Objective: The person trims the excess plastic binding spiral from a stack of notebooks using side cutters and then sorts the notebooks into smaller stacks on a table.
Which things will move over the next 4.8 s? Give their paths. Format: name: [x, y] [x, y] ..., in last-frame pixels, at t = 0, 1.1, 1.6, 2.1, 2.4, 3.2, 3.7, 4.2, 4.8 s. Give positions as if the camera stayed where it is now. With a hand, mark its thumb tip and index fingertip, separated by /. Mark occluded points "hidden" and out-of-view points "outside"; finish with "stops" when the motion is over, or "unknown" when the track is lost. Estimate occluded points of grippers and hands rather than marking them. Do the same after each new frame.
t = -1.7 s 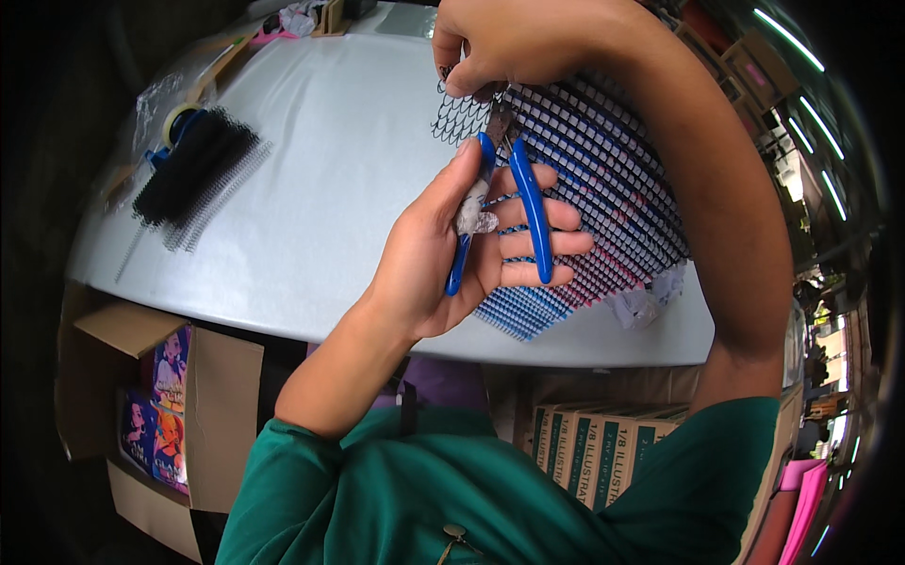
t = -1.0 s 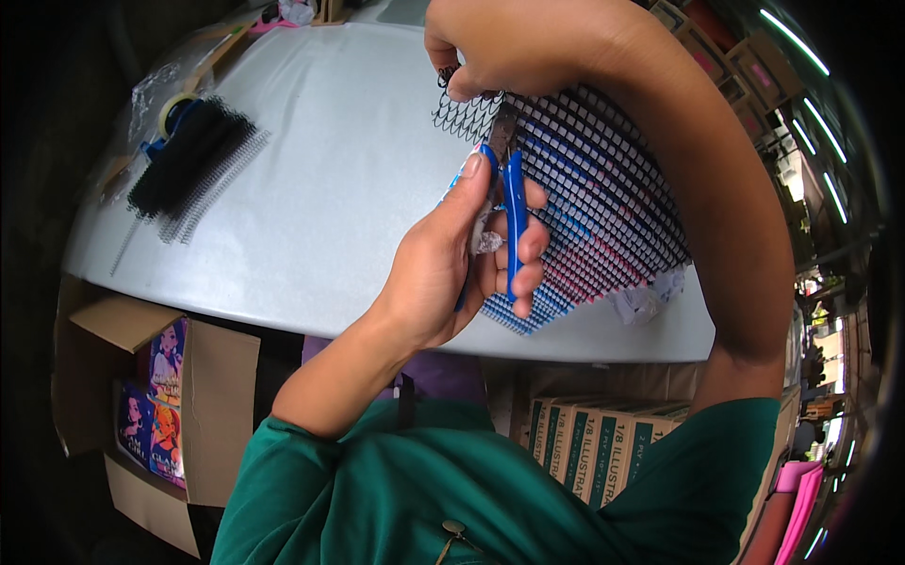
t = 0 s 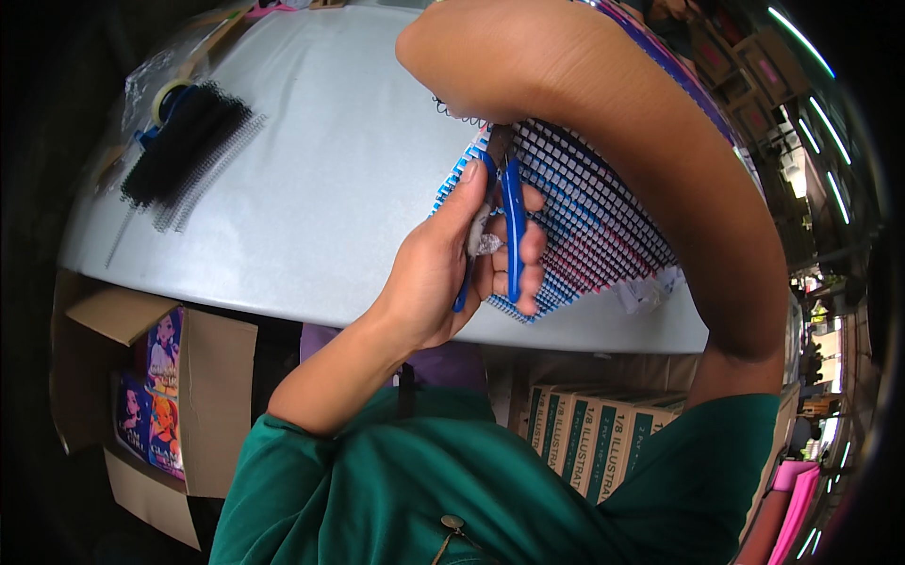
blue-handled side cutters: [496, 195] [433, 223] [362, 259] [481, 115] [537, 105] [492, 97] [487, 111] [484, 123] [505, 135]
left hand: [452, 151]/[546, 186] [384, 198]/[475, 216] [342, 240]/[388, 254] [402, 75]/[545, 104] [472, 52]/[606, 113] [518, 103]/[483, 117] [522, 128]/[474, 129] [509, 141]/[474, 137] [493, 138]/[525, 161]
right hand: [465, 75]/[464, 61] outside [713, 212]/[726, 206] [643, 64]/[653, 46] [661, 81]/[661, 73] [644, 109]/[661, 70] [634, 124]/[659, 66] stops

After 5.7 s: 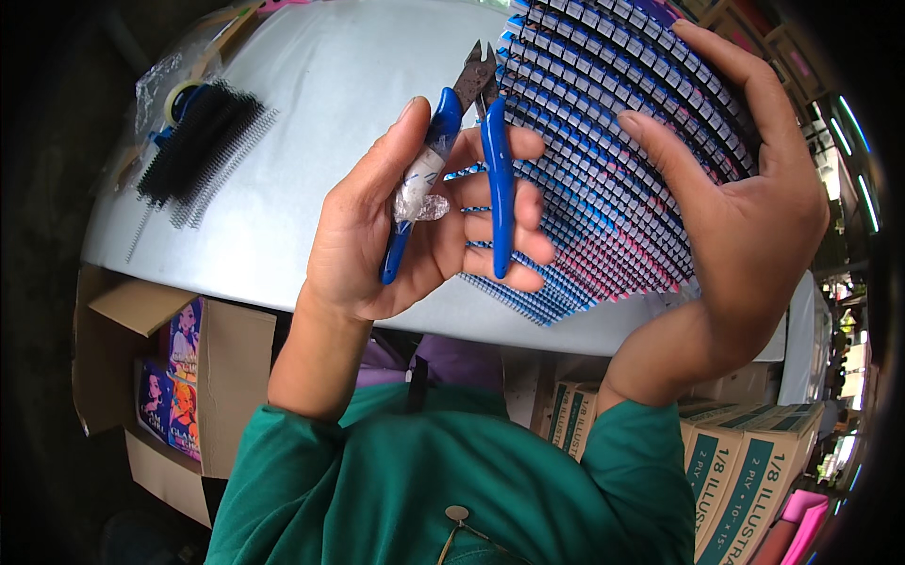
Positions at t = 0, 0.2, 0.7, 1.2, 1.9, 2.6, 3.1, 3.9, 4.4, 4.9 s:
blue-handled side cutters: [465, 138] [469, 143] [479, 155] [483, 155] [470, 181] [483, 181] [475, 169] [465, 170] [463, 174] [457, 215]
left hand: [394, 103]/[532, 138] [393, 103]/[535, 139] [416, 113]/[538, 155] [452, 134]/[502, 168] [407, 149]/[523, 188] [429, 151]/[540, 178] [491, 185]/[486, 192] [460, 183]/[472, 186] [466, 187]/[470, 202] [410, 184]/[505, 211]
right hand: [639, 112]/[678, 30] [648, 114]/[681, 34] [633, 132]/[671, 44] [633, 137]/[673, 44] [625, 142]/[669, 40] [623, 145]/[669, 32] [623, 165]/[668, 41] [619, 159]/[663, 33] stops

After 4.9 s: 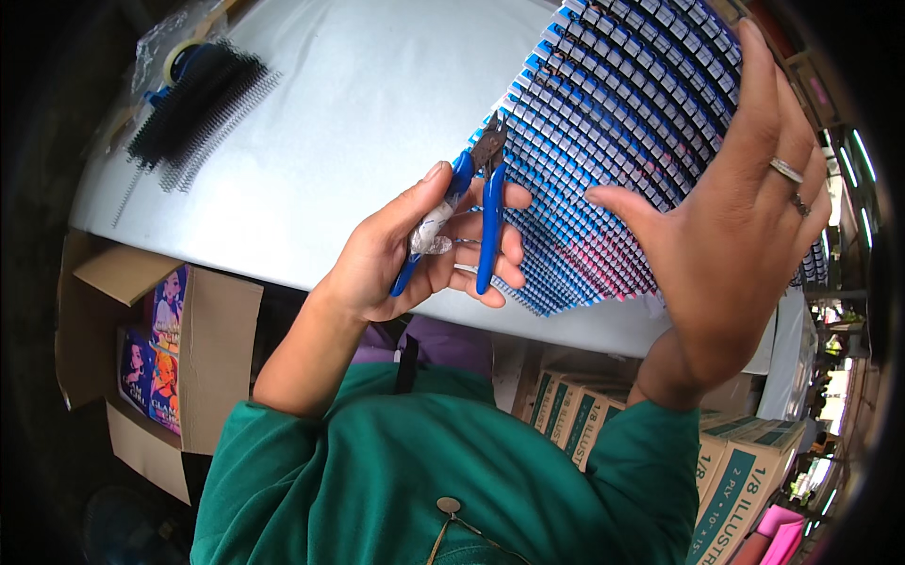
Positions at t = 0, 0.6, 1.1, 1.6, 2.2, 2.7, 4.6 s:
blue-handled side cutters: [471, 194] [342, 151] [304, 170] [304, 170] [304, 170] [304, 170] [249, 176]
tall stack of spiral notebooks: [608, 153] [608, 153] [608, 153] [650, 142] [616, 183] [614, 186] [493, 104]
bunch of black spiral offcuts: hidden hidden hidden hidden [753, 259] [743, 297] [125, 56]
left hand: [422, 156]/[519, 194] [350, 172]/[323, 146] [464, 280]/[422, 224] [446, 212]/[428, 184] [438, 120]/[458, 127] [447, 142]/[460, 144] [263, 170]/[276, 160]

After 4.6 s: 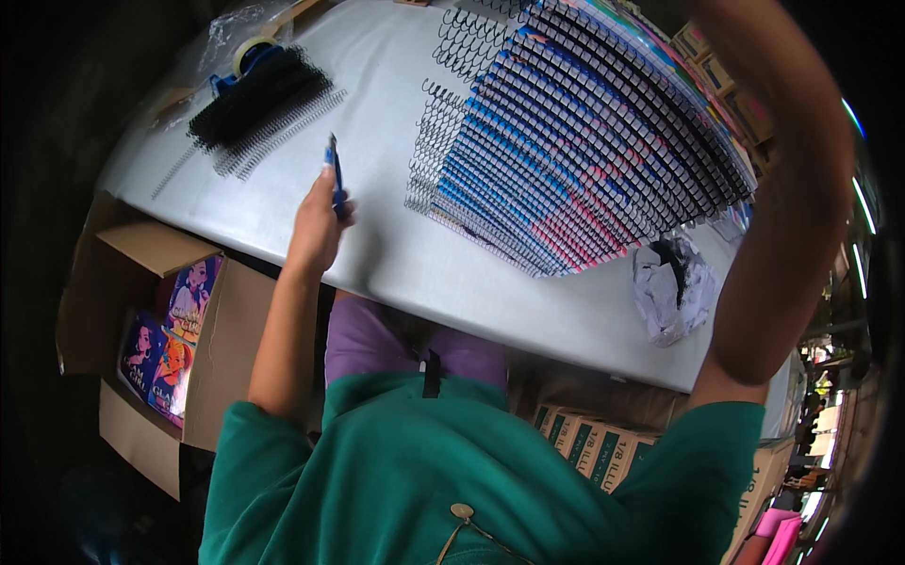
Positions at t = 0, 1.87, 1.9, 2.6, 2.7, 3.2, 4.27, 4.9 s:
blue-handled side cutters: [335, 172] [502, 137] [503, 136] [516, 134] [515, 123] [523, 117] [549, 109] [569, 121]
bunch of black spiral offcuts: [471, 35] [493, 56] [493, 56] [510, 39] [505, 38] [499, 35] [469, 11] hidden
left hand: [348, 170]/[354, 166] [462, 105]/[543, 144] [455, 101]/[542, 143] [465, 94]/[552, 138] [475, 80]/[556, 131] [473, 74]/[561, 124] [485, 56]/[586, 121] [497, 81]/[600, 146]
right hand: outside [491, 75]/[490, 52] [488, 72]/[488, 49] [500, 41]/[489, 13] [498, 36]/[489, 9] [487, 27]/[480, 6] outside outside

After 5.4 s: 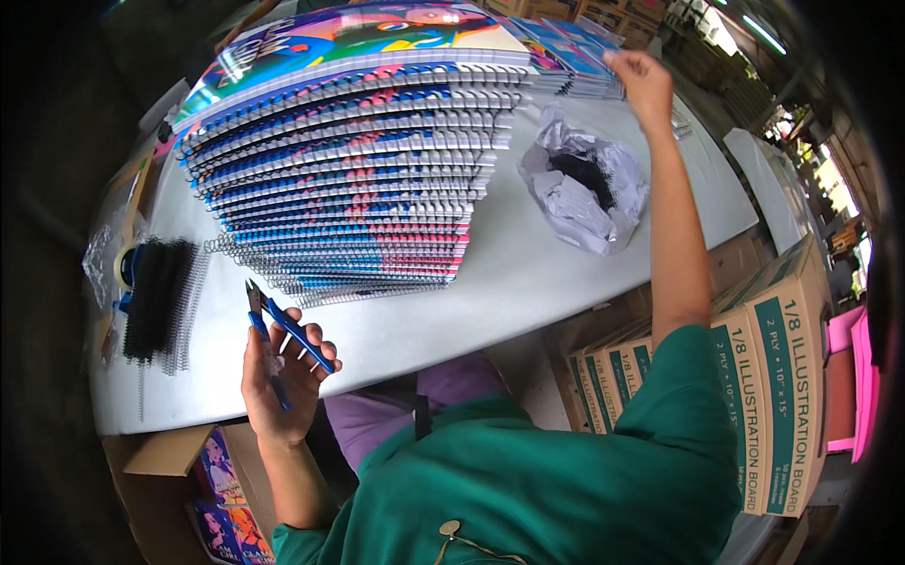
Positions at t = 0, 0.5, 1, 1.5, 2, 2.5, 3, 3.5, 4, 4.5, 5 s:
blue-handled side cutters: [274, 333] [241, 331] [226, 230] [230, 228] [235, 253] [240, 239] [221, 259] [223, 272] [231, 265] [252, 263] [247, 259]
left hand: [250, 327]/[299, 312] [200, 340]/[263, 286] [170, 243]/[263, 172] [187, 253]/[261, 215] [186, 258]/[274, 216] [203, 250]/[261, 227] [180, 255]/[267, 225] [189, 272]/[272, 237] [189, 270]/[274, 243] [221, 270]/[270, 253] [248, 267]/[265, 262]
right hand: [610, 56]/[617, 62] outside [224, 132]/[228, 107] [232, 146]/[218, 108] [216, 151]/[206, 114] [214, 153]/[200, 109] [229, 156]/[194, 114] [263, 166]/[207, 106] [267, 162]/[208, 101] [291, 172]/[206, 101] [291, 174]/[198, 104]

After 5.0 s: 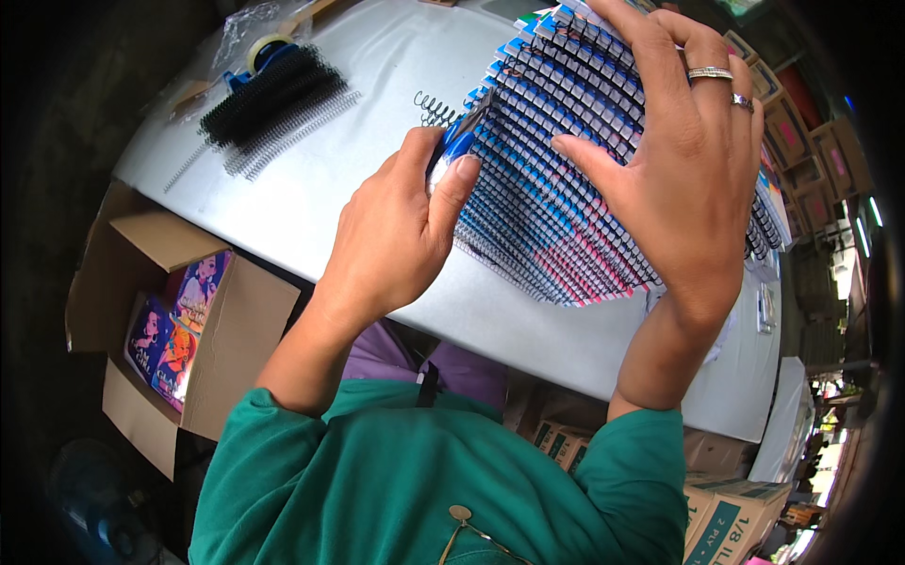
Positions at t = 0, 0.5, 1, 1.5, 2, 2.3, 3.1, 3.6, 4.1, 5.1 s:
blue-handled side cutters: [455, 143] [449, 178] [446, 185] [456, 191] [412, 162] [323, 191] [333, 182] [313, 193] [314, 201] [314, 201]
tall stack of spiral notebooks: [575, 167] [575, 167] [575, 167] [575, 167] [575, 167] [575, 167] [575, 167] [575, 167] [599, 173] [486, 110]
left hand: [467, 153]/[456, 158] [397, 145]/[498, 181] [406, 149]/[501, 188] [424, 156]/[503, 190] [405, 163]/[421, 159] [335, 206]/[312, 182] [344, 195]/[319, 185] [323, 206]/[302, 185] [469, 266]/[428, 235] [357, 144]/[390, 152]
right hand: [593, 128]/[626, 10] [596, 144]/[598, 12] [581, 165]/[600, 17] [573, 174]/[601, 17] [555, 202]/[593, 66] [398, 337]/[379, 291] [422, 311]/[405, 287] [575, 558]/outside [591, 279]/[600, 255] [457, 244]/[486, 211]

